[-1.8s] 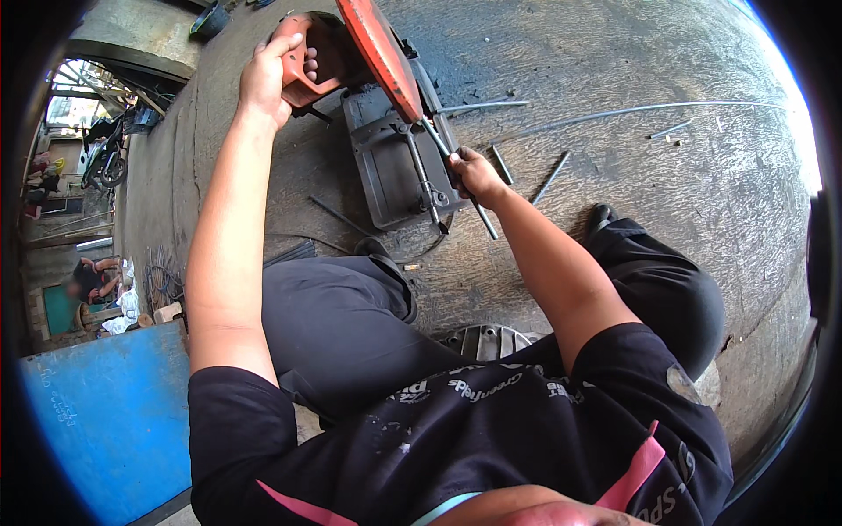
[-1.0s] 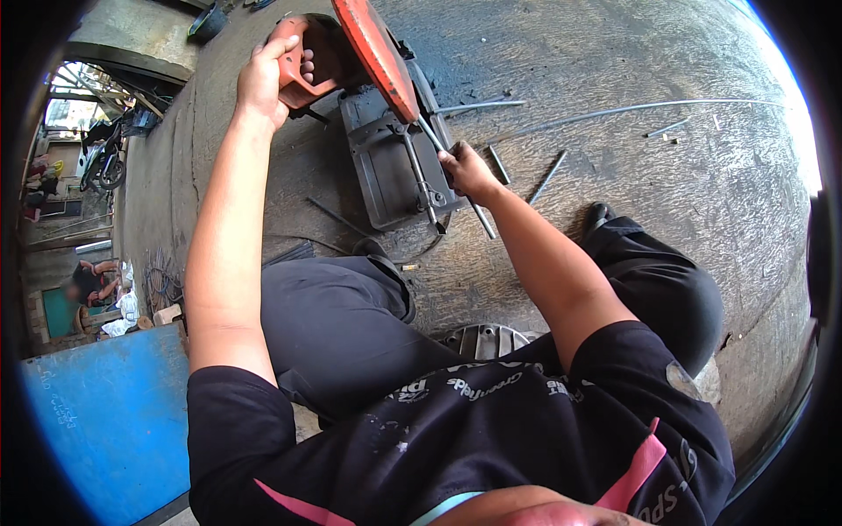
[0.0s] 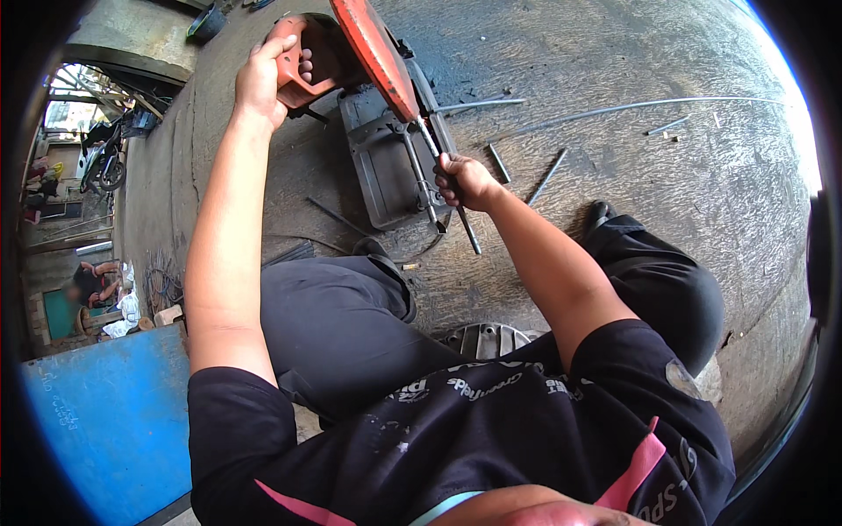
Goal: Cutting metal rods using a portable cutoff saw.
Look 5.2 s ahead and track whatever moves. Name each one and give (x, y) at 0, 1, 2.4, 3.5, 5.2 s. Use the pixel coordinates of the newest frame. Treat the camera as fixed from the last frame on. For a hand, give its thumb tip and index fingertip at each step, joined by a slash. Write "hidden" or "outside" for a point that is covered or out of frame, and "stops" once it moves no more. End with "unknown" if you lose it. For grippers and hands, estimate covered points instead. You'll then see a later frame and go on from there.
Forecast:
short metal rod: (451, 184) (456, 163) (448, 189) (474, 144) (468, 103)
right hand: (441, 154)/(442, 169) (442, 152)/(452, 149) (437, 152)/(432, 165) (457, 142)/(465, 140) (458, 108)/(464, 103)

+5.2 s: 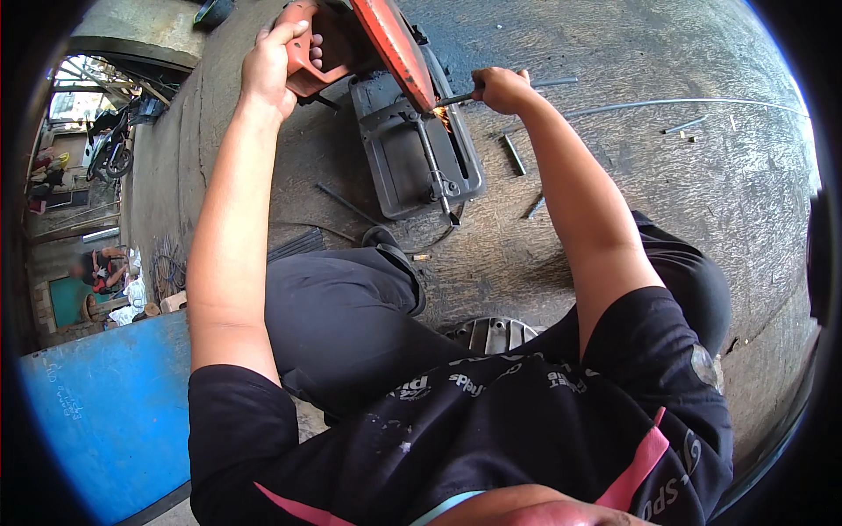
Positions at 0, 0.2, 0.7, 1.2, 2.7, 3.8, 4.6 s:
orange cutoff saw: hidden (376, 69) (375, 70) hidden (344, 88) stops
short metal rod: (484, 92) (483, 88) (482, 89) (481, 88) (429, 57) (362, 76) outside
right hand: (475, 97)/(480, 92) (474, 93)/(479, 88) (474, 95)/(477, 88) (473, 94)/(478, 87) (423, 4)/(404, 42) (560, 16)/outside outside

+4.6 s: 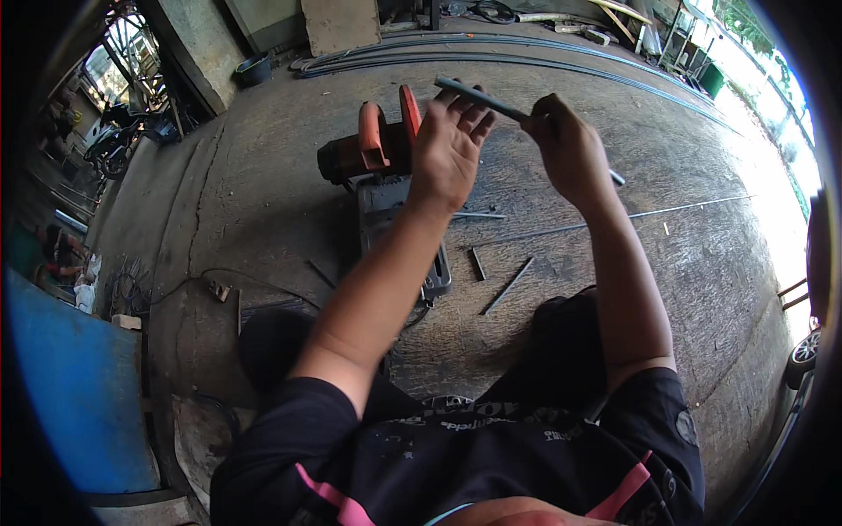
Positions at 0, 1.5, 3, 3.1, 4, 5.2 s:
short metal rod: (533, 124) (515, 126) (233, 241) (239, 250) (272, 299) (281, 301)
right hand: (528, 120)/(540, 119) (582, 109)/(561, 109) (359, 242)/(360, 258) (356, 250)/(359, 264) (327, 292)/(333, 299) (342, 294)/(349, 300)

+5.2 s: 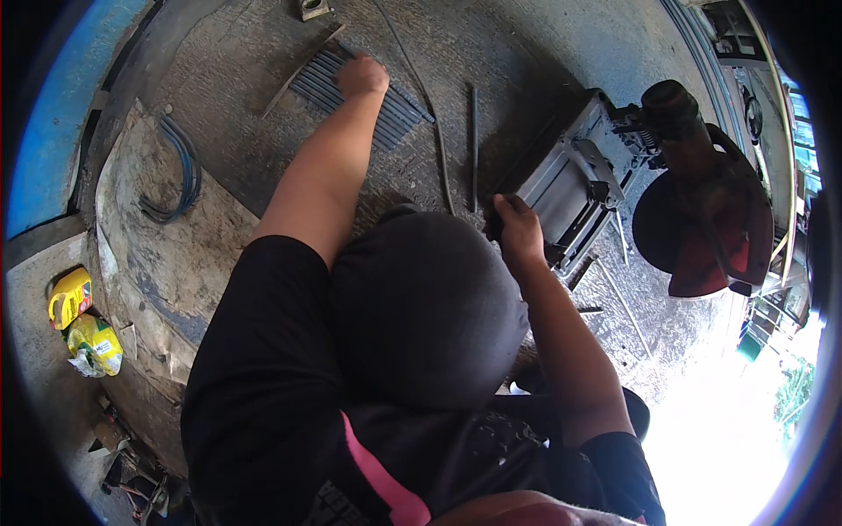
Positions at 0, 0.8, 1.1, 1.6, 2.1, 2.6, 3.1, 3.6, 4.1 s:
left hand: (382, 66)/(368, 69) (393, 82)/(398, 80) (388, 81)/(393, 78) (384, 80)/(387, 75) (382, 76)/(388, 76) (381, 74)/(386, 73) (380, 75)/(384, 71) (295, 81)/(290, 73) (292, 77)/(288, 80)

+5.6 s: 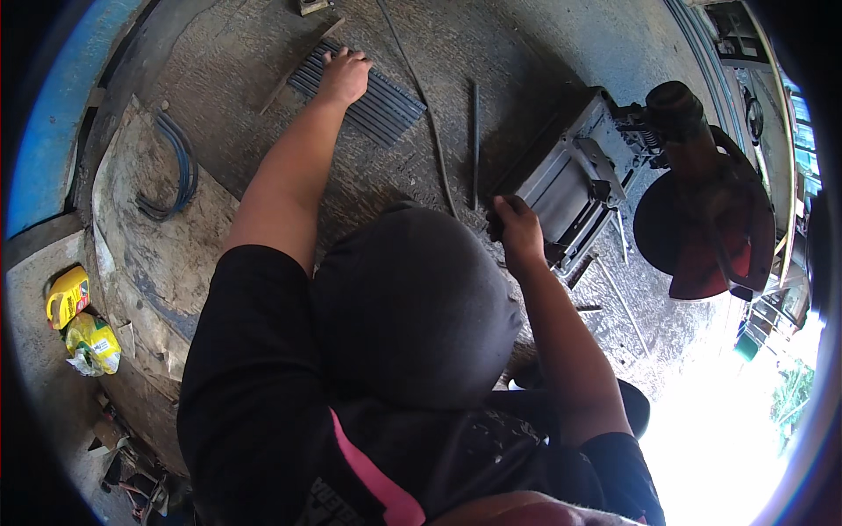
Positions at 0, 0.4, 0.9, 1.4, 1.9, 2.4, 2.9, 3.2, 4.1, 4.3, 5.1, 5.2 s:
orange cutoff saw: (655, 174) (655, 174) (655, 174) (655, 174) (655, 174) (669, 191) (679, 205) (692, 222) (725, 332) stops
short metal rod: (475, 145) (475, 145) (475, 145) (487, 145) (668, 346) (688, 397) (708, 370) (728, 381) (790, 381) (787, 376) (779, 353) (779, 356)
left hand: (356, 72)/(368, 61) (388, 81)/(399, 61) (415, 129)/(423, 117) (413, 97)/(418, 85) (746, 114)/(733, 93) (761, 223)/(747, 214) (759, 224)/(748, 198) (761, 230)/(751, 202) unknown
right hand: (497, 198)/(492, 203) (480, 185)/(489, 186) (465, 166)/(481, 168) (471, 168)/(470, 167) (644, 339)/(625, 322) (685, 373)/(674, 372) (697, 363)/(682, 349) (718, 383)/(715, 349) (784, 384)/(793, 373) (778, 373)/(777, 362) (744, 346)/(749, 319) (742, 348)/(749, 323)

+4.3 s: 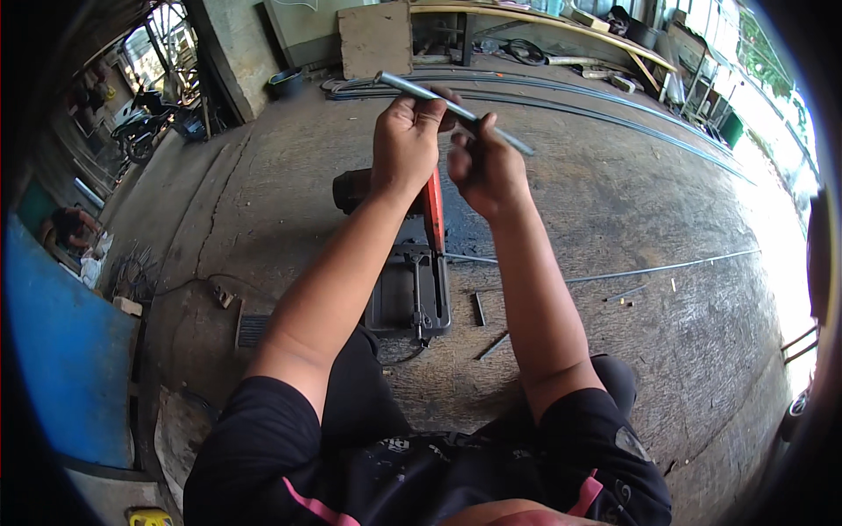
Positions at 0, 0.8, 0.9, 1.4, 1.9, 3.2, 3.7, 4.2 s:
short metal rod: (458, 110) (430, 140) (426, 142) (490, 190) (461, 304) (447, 305) stops
left hand: (441, 98)/(450, 95) (422, 106)/(433, 111) (421, 110)/(435, 114) (405, 118)/(391, 108) (386, 146)/(386, 153) (387, 156)/(383, 157) (385, 157)/(383, 157) unknown
right hand: (496, 116)/(467, 128) (427, 191)/(426, 180) (425, 193)/(424, 181) (480, 195)/(472, 211) (459, 289)/(456, 308) (441, 293)/(439, 312) (437, 293)/(433, 312) (434, 294)/(433, 311)

